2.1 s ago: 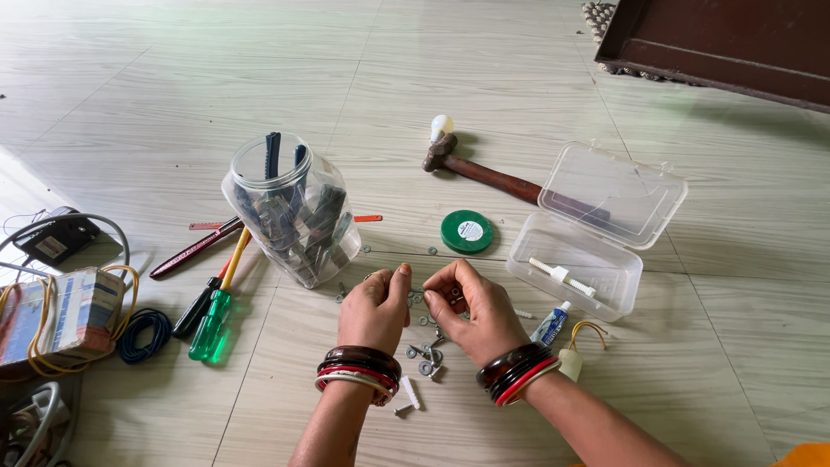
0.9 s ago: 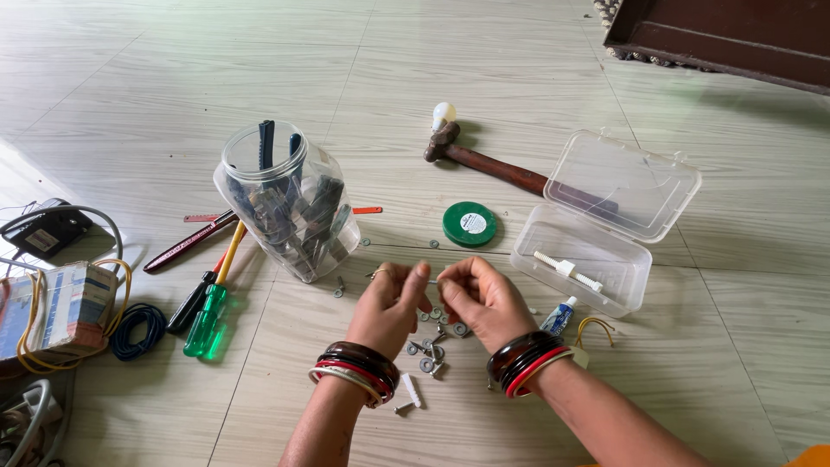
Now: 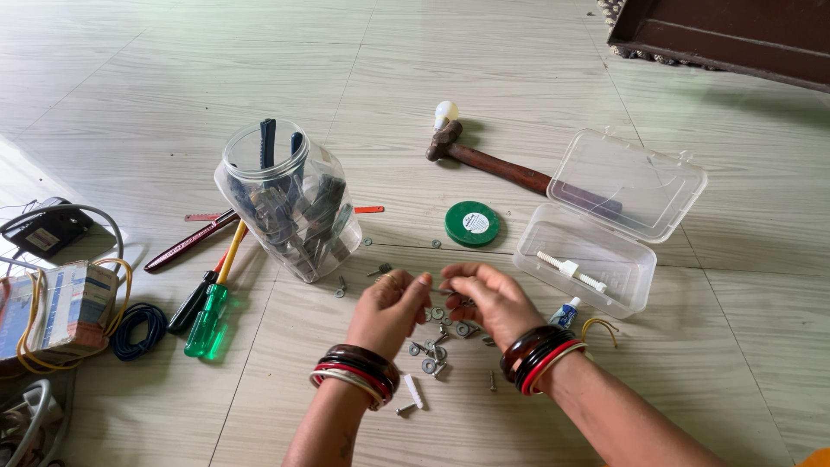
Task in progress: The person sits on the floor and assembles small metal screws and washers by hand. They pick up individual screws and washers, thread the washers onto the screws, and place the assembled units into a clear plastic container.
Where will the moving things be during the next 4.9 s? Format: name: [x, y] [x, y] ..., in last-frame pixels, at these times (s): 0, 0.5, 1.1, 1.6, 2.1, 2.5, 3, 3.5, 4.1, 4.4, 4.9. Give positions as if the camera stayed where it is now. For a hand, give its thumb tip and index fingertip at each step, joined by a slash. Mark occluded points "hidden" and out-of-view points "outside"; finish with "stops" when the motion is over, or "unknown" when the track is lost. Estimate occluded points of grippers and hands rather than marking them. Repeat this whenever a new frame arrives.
right hand: [458, 274]/[445, 278] [432, 296]/[429, 300] [438, 294]/[433, 293] [437, 295]/[432, 293] [436, 294]/[435, 293] [440, 293]/[435, 290] [436, 303]/[435, 297] [436, 295]/[432, 301] [436, 293]/[429, 293] [441, 285]/[435, 285] [440, 287]/[436, 284]

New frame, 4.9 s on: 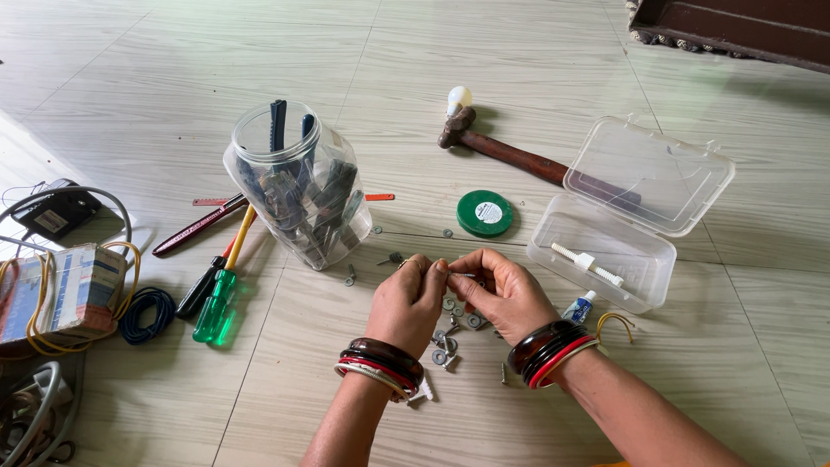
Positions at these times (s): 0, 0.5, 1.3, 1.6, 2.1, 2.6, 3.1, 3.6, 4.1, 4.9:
small metal screw: [455, 272] [457, 277] [448, 274] [452, 276] [460, 288] [461, 284] [462, 280] [461, 280] [460, 283] [458, 288]
left hand: [442, 261]/[436, 285] [439, 258]/[444, 294] [436, 262]/[444, 291] [447, 267]/[442, 290] [442, 272]/[447, 295] [446, 264]/[436, 282] [442, 263]/[445, 289] [443, 265]/[450, 289] [446, 267]/[457, 280] [439, 270]/[447, 291]
right hand: [453, 278]/[448, 275] [453, 281]/[449, 278] [454, 282]/[450, 283] [455, 282]/[449, 283] [451, 292]/[455, 286] [461, 277]/[446, 286] [452, 290]/[451, 283] [449, 287]/[453, 281] [456, 282]/[467, 296] [450, 293]/[448, 286]

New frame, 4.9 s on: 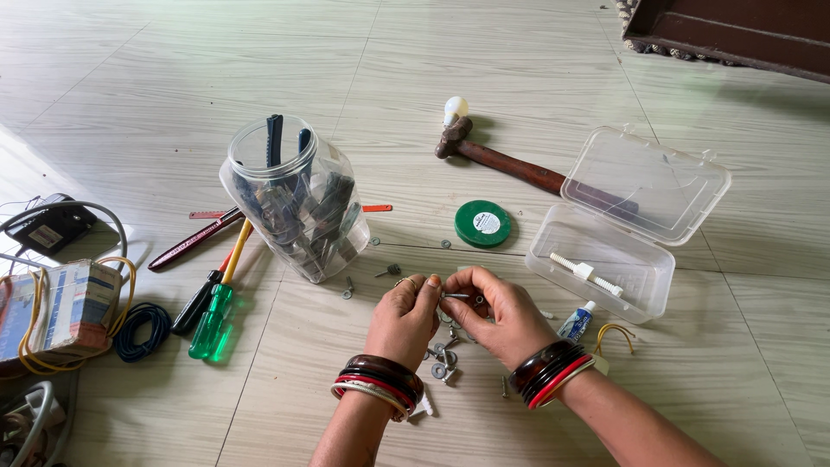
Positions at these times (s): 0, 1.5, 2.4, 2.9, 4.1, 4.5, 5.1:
left hand: [436, 278]/[444, 299] [443, 275]/[439, 300] [442, 277]/[440, 305] [442, 275]/[437, 294] [436, 273]/[434, 295] [434, 274]/[431, 299] [432, 268]/[427, 293]
right hand: [447, 301]/[445, 294] [451, 293]/[456, 289] [456, 295]/[447, 290] [454, 287]/[460, 286] [445, 298]/[447, 293] [445, 295]/[448, 294] [444, 304]/[453, 289]

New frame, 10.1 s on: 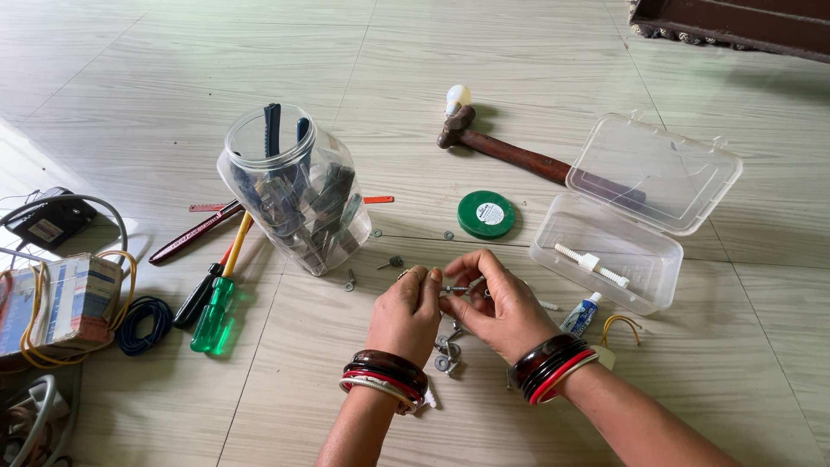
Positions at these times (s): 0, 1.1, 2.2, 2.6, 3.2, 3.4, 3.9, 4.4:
right hand: [445, 298]/[452, 279] [452, 286]/[449, 296] [449, 297]/[456, 290] [449, 297]/[453, 291] [446, 305]/[457, 287] [451, 290]/[449, 302] [449, 293]/[447, 296] [454, 286]/[452, 311]

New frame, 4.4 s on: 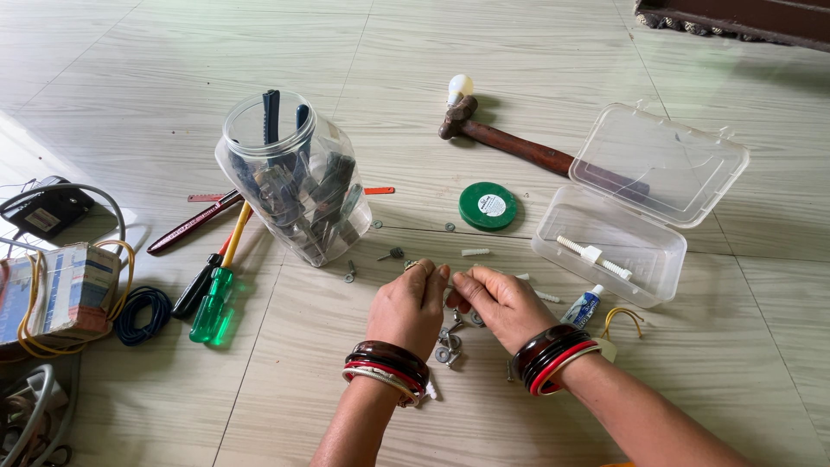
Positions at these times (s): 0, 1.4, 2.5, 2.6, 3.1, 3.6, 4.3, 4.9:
right hand: [455, 279]/[453, 304] [450, 294]/[457, 287] [454, 282]/[455, 297] [458, 275]/[455, 301] [453, 279]/[451, 296] [458, 284]/[459, 298] [455, 280]/[451, 283] [452, 280]/[448, 294]

